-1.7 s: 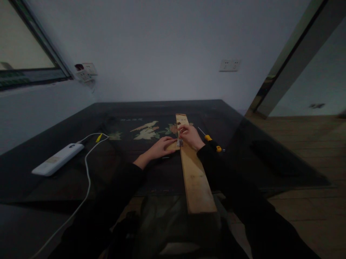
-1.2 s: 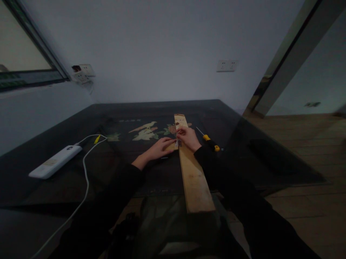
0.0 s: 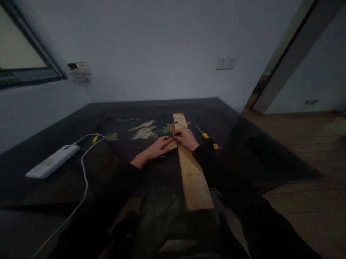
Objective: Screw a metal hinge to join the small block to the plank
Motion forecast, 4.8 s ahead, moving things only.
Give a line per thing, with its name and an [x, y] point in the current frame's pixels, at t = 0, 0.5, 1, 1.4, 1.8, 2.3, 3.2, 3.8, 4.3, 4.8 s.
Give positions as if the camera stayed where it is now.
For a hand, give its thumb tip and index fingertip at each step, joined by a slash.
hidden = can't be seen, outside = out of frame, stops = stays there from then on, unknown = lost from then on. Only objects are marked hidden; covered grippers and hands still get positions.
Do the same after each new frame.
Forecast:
yellow and black screwdriver: [207, 137] [207, 137] [207, 137] [207, 137] [207, 137] [206, 131] [196, 125] [197, 125] [197, 125] [190, 120]
right hand: [174, 136]/[172, 137] [174, 137]/[174, 137] [174, 137]/[174, 138] [189, 129]/[189, 128] [207, 145]/[209, 136] [211, 137]/[209, 129] [207, 118]/[209, 115] [208, 118]/[211, 115] [208, 118]/[210, 115] [196, 112]/[199, 106]

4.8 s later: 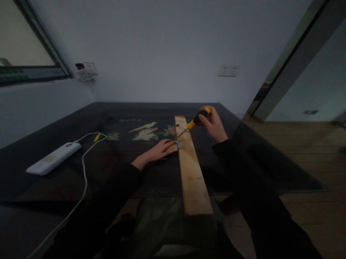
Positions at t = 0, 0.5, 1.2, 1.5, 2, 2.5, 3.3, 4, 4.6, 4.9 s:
yellow and black screwdriver: [192, 124] [183, 121] [175, 120] [174, 120] [173, 122] [173, 121] [172, 123] stops
right hand: [199, 116]/[202, 111] [182, 113]/[183, 105] [167, 114]/[167, 108] [171, 115]/[166, 109] [165, 115]/[163, 110] [162, 110]/[166, 105] unknown

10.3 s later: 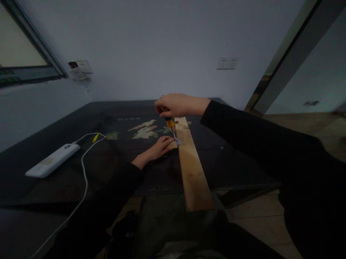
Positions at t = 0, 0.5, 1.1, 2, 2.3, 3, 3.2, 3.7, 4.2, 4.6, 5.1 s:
right hand: [161, 116]/[159, 113] [160, 114]/[159, 108] [163, 116]/[159, 112] [158, 113]/[161, 108] [161, 112]/[158, 107] [158, 112]/[160, 108] [161, 114]/[161, 109] [159, 114]/[160, 105] [162, 117]/[158, 111] [161, 116]/[161, 108] [165, 115]/[163, 106]

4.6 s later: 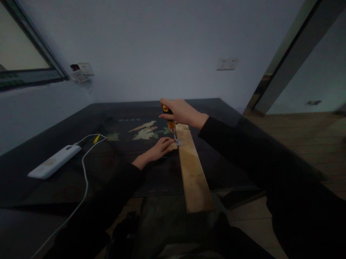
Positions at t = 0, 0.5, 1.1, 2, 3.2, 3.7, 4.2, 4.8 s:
right hand: [161, 118]/[161, 109] [165, 117]/[163, 108] [164, 116]/[163, 108] [158, 114]/[156, 108] [152, 118]/[153, 114] [152, 118]/[153, 114] [154, 119]/[153, 114] [162, 119]/[156, 113]

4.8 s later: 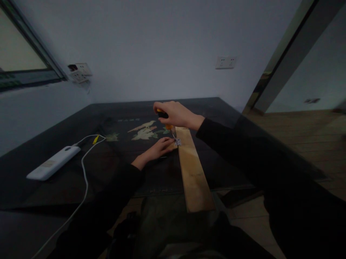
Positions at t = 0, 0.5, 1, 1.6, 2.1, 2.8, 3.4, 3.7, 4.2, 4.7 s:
yellow and black screwdriver: [168, 126] [169, 126] [168, 119] [206, 127] [208, 130] stops
small metal screw: [165, 157] [165, 157] [165, 157] [165, 157] [165, 157] [165, 157] [165, 157] [165, 158] [168, 151] [173, 142]
left hand: [173, 149]/[176, 140] [173, 149]/[177, 140] [173, 149]/[176, 140] [173, 150]/[175, 138] [173, 150]/[175, 139] [173, 150]/[174, 138] [163, 157]/[161, 156] [161, 159]/[161, 159] [168, 149]/[167, 149] [175, 140]/[174, 140]
right hand: [161, 118]/[155, 113] [163, 120]/[158, 114] [160, 110]/[157, 104] [218, 116]/[221, 115] [220, 121]/[222, 124] stops

